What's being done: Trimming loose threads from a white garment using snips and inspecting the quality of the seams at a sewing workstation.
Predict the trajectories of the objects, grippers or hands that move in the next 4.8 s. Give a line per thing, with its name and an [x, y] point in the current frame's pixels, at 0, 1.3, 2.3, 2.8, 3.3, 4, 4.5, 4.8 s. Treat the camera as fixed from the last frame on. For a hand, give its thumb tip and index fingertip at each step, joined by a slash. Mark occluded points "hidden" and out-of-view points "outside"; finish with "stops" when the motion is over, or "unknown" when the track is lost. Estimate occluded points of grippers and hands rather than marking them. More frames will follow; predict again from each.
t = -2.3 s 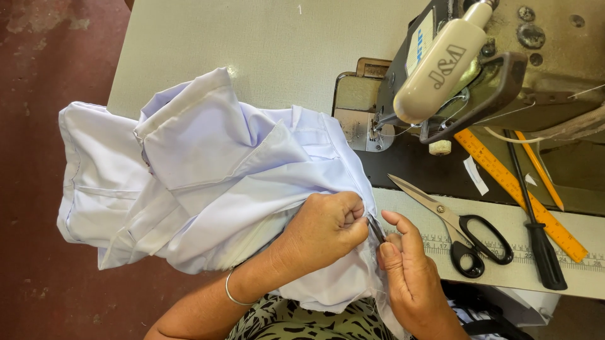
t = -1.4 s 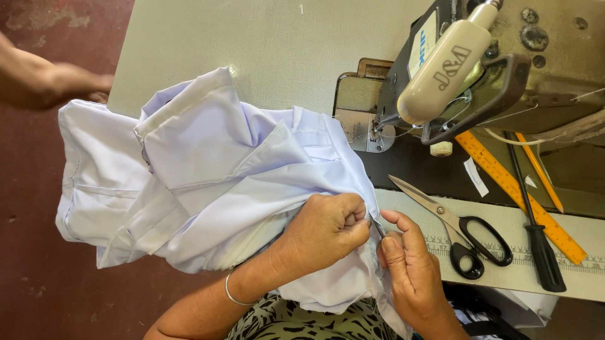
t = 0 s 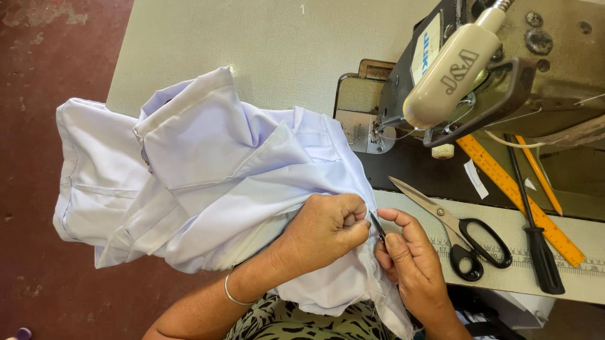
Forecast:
small dark thread snips: [379, 228] [393, 212] [375, 231] [372, 228] [374, 228] [374, 228] [399, 235] [377, 221]
left hand: [358, 227]/[351, 231] [353, 232]/[342, 233] [356, 219]/[348, 225] [355, 220]/[352, 227] [359, 217]/[349, 225] [357, 220]/[349, 226] [355, 223]/[349, 230] [354, 223]/[338, 235]
right hand: [390, 236]/[376, 214] [380, 209]/[380, 217] [385, 246]/[384, 217] [382, 242]/[379, 216] [385, 236]/[375, 216] [383, 233]/[374, 217] [377, 238]/[378, 212] [365, 229]/[371, 223]

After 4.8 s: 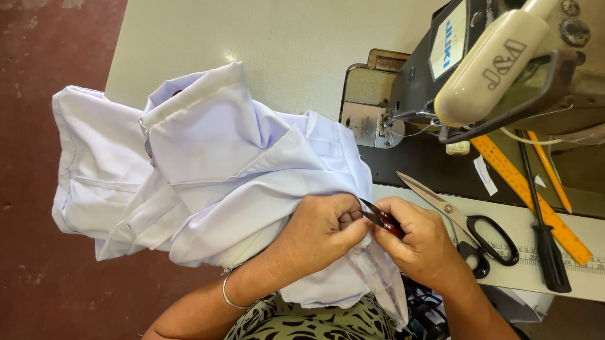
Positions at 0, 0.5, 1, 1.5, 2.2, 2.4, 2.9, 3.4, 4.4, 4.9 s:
white garment: [232, 188] [230, 189] [233, 189] [232, 189] [232, 188] [232, 188] [235, 190] [235, 191] [247, 189] [251, 187]
small dark thread snips: [384, 219] [398, 212] [396, 225] [380, 225] [380, 223] [379, 221] [387, 220] [409, 206] [409, 202] [403, 200]
left hand: [360, 222]/[345, 233] [366, 219]/[344, 227] [362, 212]/[337, 226] [362, 214]/[339, 227] [363, 217]/[338, 229] [363, 218]/[338, 229] [358, 227]/[334, 237] [364, 233]/[346, 239] [367, 210]/[356, 210] [369, 212]/[357, 214]
right hand: [371, 226]/[378, 220] [379, 217]/[381, 224] [396, 239]/[399, 203] [393, 239]/[393, 204] [391, 231]/[387, 202] [390, 229]/[386, 203] [373, 225]/[374, 215] [388, 212]/[388, 218] [389, 207]/[389, 198] [388, 201]/[386, 204]

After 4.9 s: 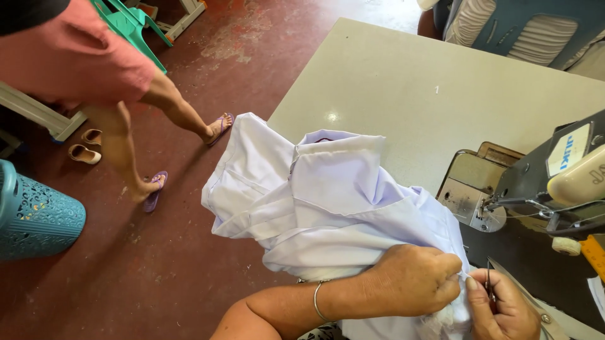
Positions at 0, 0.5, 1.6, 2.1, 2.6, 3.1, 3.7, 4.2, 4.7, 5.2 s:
small dark thread snips: [490, 285] [493, 281] [461, 293] [461, 291] [470, 290] [472, 289] [476, 288] [515, 300] [500, 292] [470, 306]
left hand: [451, 280]/[438, 278] [450, 271]/[442, 275] [447, 271]/[441, 276] [447, 272]/[441, 278] [450, 274]/[441, 279] [447, 282]/[440, 284] [443, 285]/[432, 284] [475, 302]/[446, 288] [454, 282]/[434, 284] [451, 282]/[434, 283]
right hand: [472, 280]/[468, 283] [471, 273]/[470, 273] [473, 313]/[477, 289] [473, 309]/[473, 287] [479, 301]/[480, 281] [486, 316]/[488, 286] [472, 292]/[474, 277] [486, 298]/[483, 299] [479, 288]/[475, 291] [481, 328]/[489, 294]

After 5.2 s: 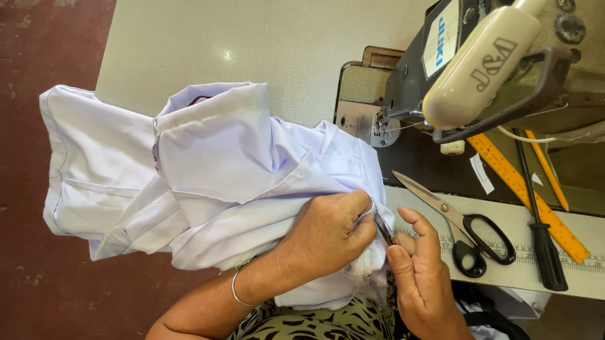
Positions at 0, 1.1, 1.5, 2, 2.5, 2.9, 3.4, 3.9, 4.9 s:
white garment: [227, 196] [228, 198] [231, 199] [252, 195] [250, 199] [250, 198] [227, 197] stops
small dark thread snips: [385, 229] [385, 226] [396, 219] [406, 212] [407, 217] [407, 224] [421, 233] [382, 233] [381, 229]
left hand: [363, 216]/[347, 225] [363, 221]/[347, 228] [366, 221]/[346, 229] [362, 229]/[347, 230] [355, 227]/[339, 232] [363, 217]/[349, 218] [357, 215]/[344, 227] stops
right hand: [397, 248]/[398, 210] [394, 238]/[392, 206] [411, 251]/[405, 215] [381, 206]/[384, 211] [389, 212]/[389, 226] [383, 217]/[380, 230] [408, 244]/[397, 206] [382, 251]/[392, 196] [381, 244]/[386, 194]

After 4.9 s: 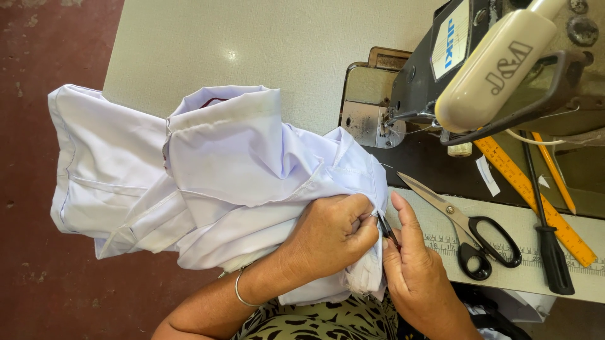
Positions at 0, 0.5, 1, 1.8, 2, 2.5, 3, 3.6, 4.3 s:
small dark thread snips: [388, 229] [388, 229] [387, 228] [381, 222] [380, 221] [400, 225] [410, 228] [420, 231] [387, 232]
left hand: [363, 217]/[349, 229] [364, 216]/[349, 228] [363, 216]/[349, 229] [365, 218]/[348, 231] [364, 220]/[348, 232] [363, 227]/[344, 239] [371, 233]/[349, 235] [363, 215]/[343, 232] [364, 218]/[347, 239]
right hand: [387, 245]/[393, 195] [387, 243]/[393, 193] [386, 243]/[392, 192] [387, 229]/[383, 191] [385, 227]/[380, 193] [380, 224]/[385, 230] [388, 227]/[387, 233] [409, 232]/[400, 209] [395, 247]/[396, 199]

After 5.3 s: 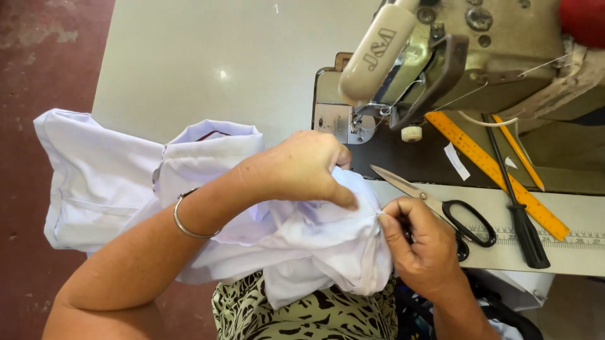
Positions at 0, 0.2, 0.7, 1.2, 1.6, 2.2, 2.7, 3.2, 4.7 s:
small dark thread snips: [407, 229] [406, 210] [384, 198] [383, 195] [380, 180] [368, 205] [366, 204] [364, 202] [375, 210]
left hand: [353, 206]/[326, 183] [339, 186]/[343, 174] [337, 186]/[341, 176] [348, 202]/[340, 187] [350, 197]/[362, 176] [353, 188]/[341, 179] [349, 190]/[342, 180] [350, 193]/[340, 184] [349, 207]/[351, 198]
right hand: [385, 219]/[386, 219] [387, 208]/[387, 206] [365, 192]/[365, 192] [366, 191]/[369, 194] [364, 183]/[359, 194] [374, 214]/[372, 174] [373, 207]/[366, 170] [372, 205]/[362, 170] [366, 202]/[367, 198]

